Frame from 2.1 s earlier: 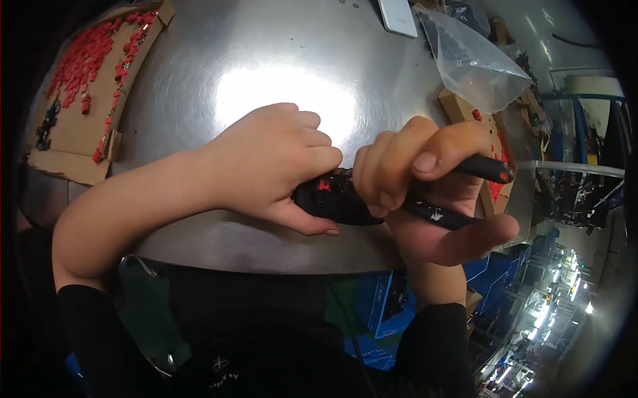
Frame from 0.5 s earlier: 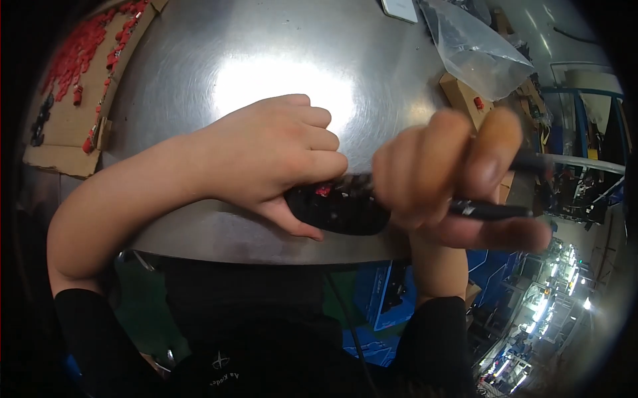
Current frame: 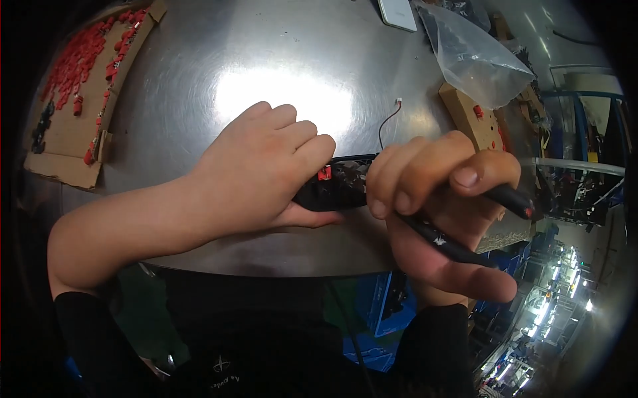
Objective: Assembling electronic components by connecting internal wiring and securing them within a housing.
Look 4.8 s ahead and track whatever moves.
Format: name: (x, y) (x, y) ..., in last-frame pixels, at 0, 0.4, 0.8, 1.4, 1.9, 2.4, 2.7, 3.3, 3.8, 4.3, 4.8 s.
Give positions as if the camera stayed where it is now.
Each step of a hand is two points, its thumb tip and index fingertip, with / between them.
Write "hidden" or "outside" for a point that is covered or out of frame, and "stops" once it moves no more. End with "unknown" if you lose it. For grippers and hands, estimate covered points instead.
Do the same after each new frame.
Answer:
black-handled cutting pliers: (431, 221) (429, 223) (434, 109) (386, 80) (382, 84) (379, 108) (395, 85) stops
black oval fan housing: (341, 183) (343, 178) (345, 162) hidden hidden hidden hidden hidden hidden hidden hidden
black oval fan housing: hidden hidden hidden hidden outside outside (297, 90) (369, 65) (362, 70) (379, 90) (339, 141)
red switch with metal contacts: hidden hidden hidden hidden hidden hidden hidden (109, 129) (292, 29) (299, 78) (302, 95)
left hand: (327, 215)/(306, 162) (326, 210)/(305, 157) (329, 195)/(305, 144) unknown
right hand: (511, 322)/(475, 179) (497, 334)/(471, 186) (510, 112)/(469, 71) (460, 75)/(422, 53) (459, 74)/(420, 45) (314, 117)/(355, 36) (306, 152)/(298, 88) (372, 69)/(363, 60) (381, 93)/(361, 65) (368, 98)/(349, 77) (339, 175)/(294, 131)

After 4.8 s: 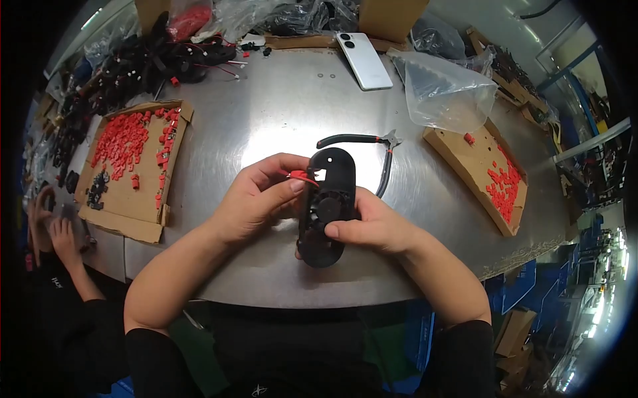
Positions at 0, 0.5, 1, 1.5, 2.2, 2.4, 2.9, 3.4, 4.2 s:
black oval fan housing: (326, 207) (351, 181) (357, 190) (344, 199) (344, 198) (347, 200) (347, 205) (365, 195) (320, 170)
red switch with metal contacts: (298, 176) (294, 173) (297, 187) (342, 227) (345, 231) (345, 231) (347, 242) hidden hidden
left hand: (300, 181)/(313, 169) (288, 179)/(304, 162) (301, 199)/(307, 176) (335, 236)/(340, 217) (333, 237)/(341, 225) (334, 240)/(336, 225) (336, 249)/(340, 240) (348, 253)/(349, 218) (297, 181)/(296, 179)
right hand: (326, 231)/(296, 204) (358, 169)/(315, 174) (359, 167)/(331, 207) (349, 171)/(321, 206) (352, 171)/(320, 203) (360, 170)/(320, 202) (364, 174)/(319, 204) (383, 169)/(340, 174) (335, 211)/(337, 162)

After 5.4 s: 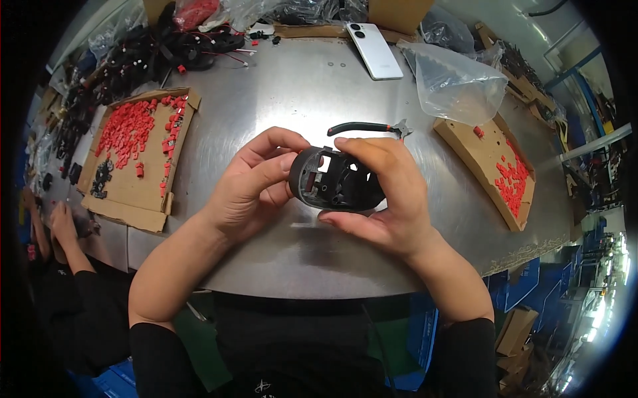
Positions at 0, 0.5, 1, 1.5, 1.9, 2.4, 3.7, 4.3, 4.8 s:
black oval fan housing: (339, 180) (330, 185) (333, 189) (341, 192) (339, 178) (332, 186) (338, 200) (335, 209) (331, 212)
red switch with metal contacts: hidden (317, 171) (318, 175) (327, 176) (325, 163) (318, 174) (323, 192) (322, 199) (319, 200)
left hand: (287, 156)/(302, 140) (293, 163)/(309, 153) (295, 169)/(305, 160) (305, 184)/(310, 168) (306, 165)/(313, 154) (305, 152)/(314, 166) (316, 205)/(338, 162) (318, 206)/(329, 175) (304, 210)/(308, 189)
right hand: (323, 218)/(343, 142) (330, 215)/(333, 150) (327, 223)/(333, 154) (328, 230)/(340, 155) (329, 209)/(338, 148) (327, 209)/(332, 159) (339, 223)/(343, 178) (340, 237)/(340, 186) (336, 241)/(334, 185)

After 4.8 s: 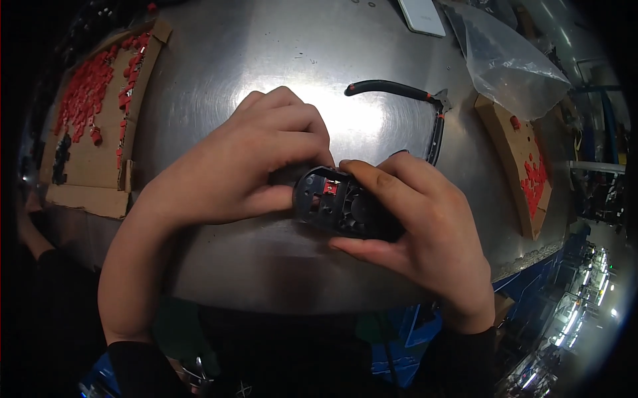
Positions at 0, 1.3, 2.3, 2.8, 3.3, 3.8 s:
black oval fan housing: (347, 205) (358, 217) (362, 214) (362, 212) (364, 212) (361, 206)
red switch with metal contacts: (331, 187) (345, 200) (350, 199) (350, 197) (350, 196) (352, 191)
left hand: (307, 197)/(316, 169) (320, 244)/(358, 178) (323, 245)/(361, 166) (324, 246)/(356, 164) (332, 246)/(349, 175) (338, 233)/(349, 171)
right hand: (349, 244)/(355, 168) (366, 247)/(369, 179) (369, 243)/(373, 178) (368, 243)/(371, 177) (365, 242)/(372, 178) (368, 240)/(374, 172)

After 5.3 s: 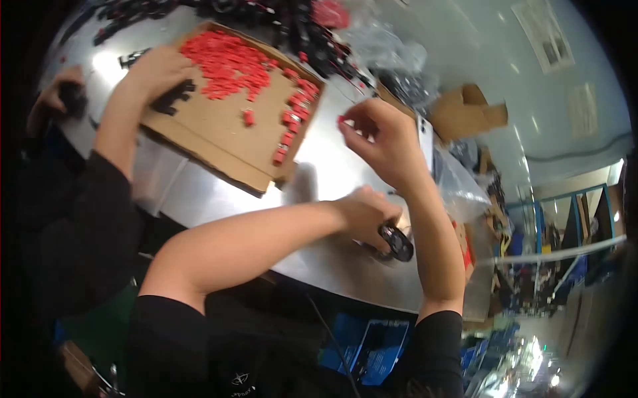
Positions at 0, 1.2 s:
small red plastic cap: (342, 120) (394, 234)
left hand: (343, 202)/(348, 185) (379, 253)/(390, 230)
right hand: (343, 128)/(348, 121) (396, 246)/(400, 237)

